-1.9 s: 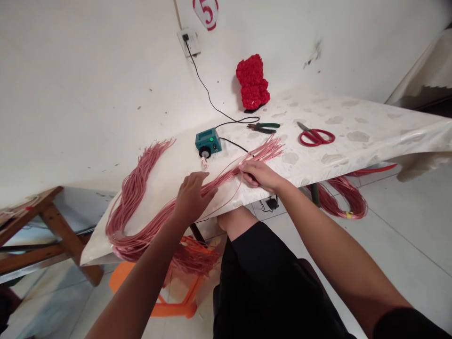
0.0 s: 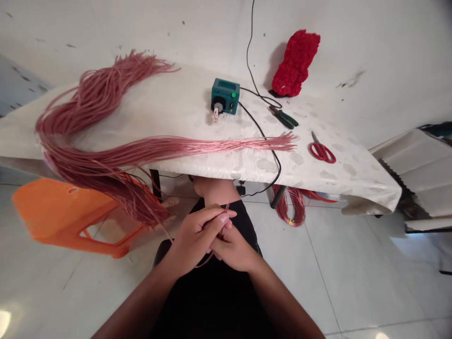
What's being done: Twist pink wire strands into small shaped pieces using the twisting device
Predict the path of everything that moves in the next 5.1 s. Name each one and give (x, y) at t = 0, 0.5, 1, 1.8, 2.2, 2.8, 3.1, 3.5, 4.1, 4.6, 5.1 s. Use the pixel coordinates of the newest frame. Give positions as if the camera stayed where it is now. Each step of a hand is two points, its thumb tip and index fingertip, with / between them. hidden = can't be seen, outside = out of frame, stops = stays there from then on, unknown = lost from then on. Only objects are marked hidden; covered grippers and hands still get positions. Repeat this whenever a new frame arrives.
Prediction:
single pink wire strand: (202, 264) (227, 225) (231, 242) (231, 250) (230, 252) (231, 253) (225, 256) (152, 240) (149, 248) stops
left hand: (227, 214)/(236, 215) (222, 225)/(226, 234) (224, 243)/(225, 251) (224, 251)/(221, 259) (227, 257)/(220, 266) (225, 253)/(220, 262) (224, 258)/(215, 270) (228, 256)/(220, 268) (228, 272)/(224, 279) (228, 275)/(222, 278) (228, 284)/(225, 293)
right hand: (204, 237)/(207, 247) (233, 230)/(227, 227) (238, 236)/(231, 241) (236, 246)/(238, 254) (232, 253)/(239, 260) (235, 250)/(239, 256) (227, 257)/(237, 267) (227, 256)/(241, 271) (236, 262)/(242, 278) (231, 265)/(238, 292) (236, 270)/(247, 300)

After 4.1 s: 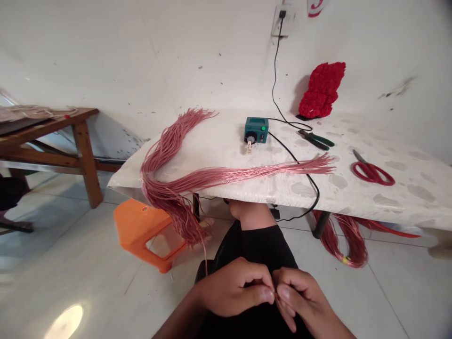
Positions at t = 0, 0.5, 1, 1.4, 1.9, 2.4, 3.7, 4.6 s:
single pink wire strand: (206, 259) (204, 260) (207, 261) (279, 293) (227, 255) (231, 257) (278, 257) (231, 259)
left hand: (274, 295)/(269, 303) (274, 299)/(267, 301) (275, 307)/(273, 316) (273, 290)/(270, 310) (276, 277)/(272, 295) (283, 275)/(283, 303) (272, 261)/(273, 268) (278, 260)/(277, 275)
right hand: (281, 286)/(288, 308) (275, 290)/(285, 323) (281, 295)/(297, 333) (288, 286)/(302, 319) (279, 280)/(295, 300) (282, 283)/(293, 301) (281, 255)/(290, 272) (282, 257)/(275, 255)

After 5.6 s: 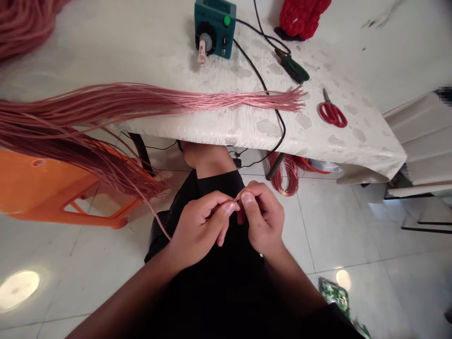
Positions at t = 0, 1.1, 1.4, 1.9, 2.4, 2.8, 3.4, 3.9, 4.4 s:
single pink wire strand: (162, 227) (163, 218) (161, 222) (157, 224) (156, 222) (152, 226) (141, 223) (147, 210) (219, 202)
left hand: (232, 205)/(236, 213) (231, 216)/(234, 233) (228, 215)/(233, 231) (225, 214)/(228, 228) (222, 211)/(218, 228) (225, 215)/(223, 228) (226, 218)/(220, 228) (224, 209)/(218, 226) (219, 202)/(214, 219)
right hand: (245, 195)/(238, 204) (238, 198)/(244, 228) (233, 199)/(240, 227) (233, 203)/(234, 226) (224, 208)/(236, 230) (228, 200)/(236, 223) (222, 200)/(223, 226) (221, 202)/(225, 225) (225, 202)/(227, 219)

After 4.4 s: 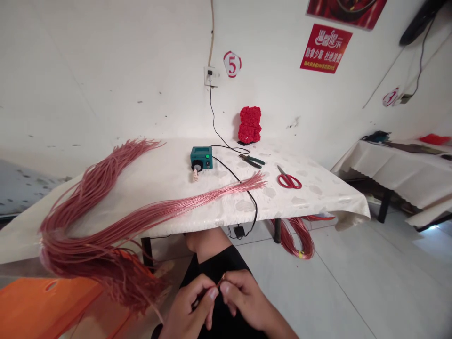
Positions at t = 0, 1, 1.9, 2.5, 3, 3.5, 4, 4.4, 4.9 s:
single pink wire strand: (218, 284) (161, 321) (225, 293) (226, 296) (225, 296) (222, 288) (221, 291) (221, 289) (222, 293)
left hand: (217, 284)/(217, 306) (220, 288)/(224, 295) (222, 294)/(224, 297) (222, 296)/(223, 302) (222, 296)/(222, 302) (217, 288)/(220, 292) (214, 289)/(216, 298) (216, 288)/(216, 298) (216, 294)/(216, 307)
right hand: (221, 283)/(228, 304) (223, 277)/(230, 301) (227, 290)/(235, 308) (230, 291)/(235, 311) (230, 294)/(236, 310) (226, 291)/(236, 299) (224, 293)/(231, 302) (224, 292)/(228, 302) (224, 297)/(228, 308)

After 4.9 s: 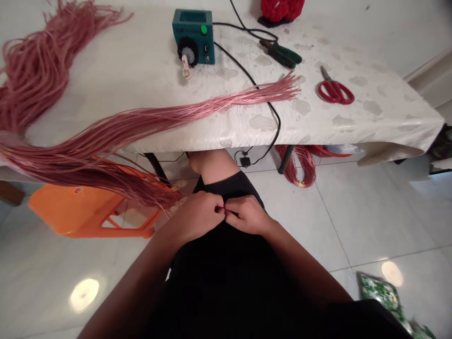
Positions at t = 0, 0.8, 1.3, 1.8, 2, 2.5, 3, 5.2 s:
single pink wire strand: (224, 209) (224, 208) (223, 209) (222, 205) (221, 204) (222, 206) (221, 208) (189, 233)
left hand: (218, 210)/(218, 219) (217, 210)/(216, 217) (216, 209)/(216, 216) (216, 206)/(216, 210) (216, 205)/(213, 210) (215, 205)/(212, 212) (216, 209)/(210, 217) unknown

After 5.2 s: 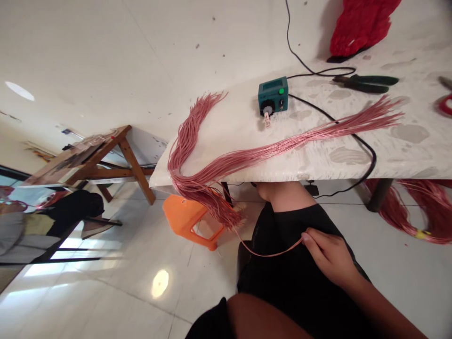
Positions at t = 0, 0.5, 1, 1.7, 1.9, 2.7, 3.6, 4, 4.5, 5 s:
single pink wire strand: (267, 255) (268, 256) (246, 246) (246, 236) (250, 238) (311, 247) (311, 249) (311, 248) (306, 240) (306, 243)

